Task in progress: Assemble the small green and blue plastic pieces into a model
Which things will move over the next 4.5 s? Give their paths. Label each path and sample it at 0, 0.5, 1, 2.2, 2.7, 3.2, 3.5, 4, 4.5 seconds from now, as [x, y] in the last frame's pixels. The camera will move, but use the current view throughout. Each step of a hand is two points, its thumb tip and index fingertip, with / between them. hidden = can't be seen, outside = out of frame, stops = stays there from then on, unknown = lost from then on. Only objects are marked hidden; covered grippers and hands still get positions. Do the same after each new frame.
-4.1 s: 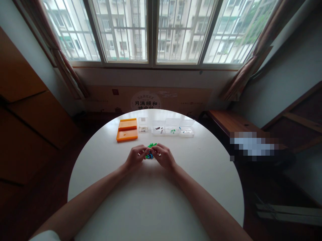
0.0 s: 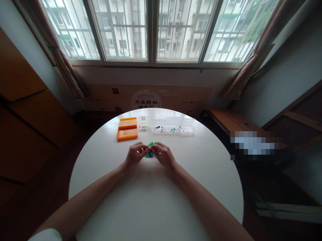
small tan plastic piece: [150, 148] [150, 148] [150, 148] [148, 129] hidden hidden hidden hidden hidden
left hand: [149, 149]/[150, 149] [150, 149]/[150, 149] [149, 149]/[149, 149] [144, 142]/[144, 143] [145, 143]/[146, 144] [145, 143]/[145, 145] [145, 144]/[145, 146] stops
right hand: [153, 149]/[150, 149] [152, 149]/[150, 149] [153, 149]/[150, 149] [149, 129]/[149, 131] [148, 126]/[148, 128] [161, 140]/[159, 139] [163, 144]/[159, 143] [162, 147]/[159, 147] [161, 148]/[159, 148]

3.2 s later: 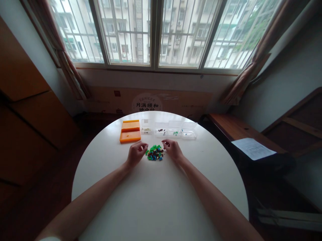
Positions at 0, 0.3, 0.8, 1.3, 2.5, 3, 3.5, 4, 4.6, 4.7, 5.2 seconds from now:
small dark brown plastic piece: [163, 151] [163, 151] [162, 151] [162, 150] [161, 149] [156, 154] stops
left hand: [148, 146]/[148, 148] [148, 147]/[148, 149] [149, 148]/[149, 150] [149, 149]/[149, 150] [152, 154]/[154, 151] [155, 157]/[156, 155] stops
right hand: [164, 143]/[161, 142] [165, 147]/[162, 147] [165, 151]/[161, 150] [164, 151]/[161, 151] [161, 149]/[161, 148] [158, 156]/[157, 154] stops

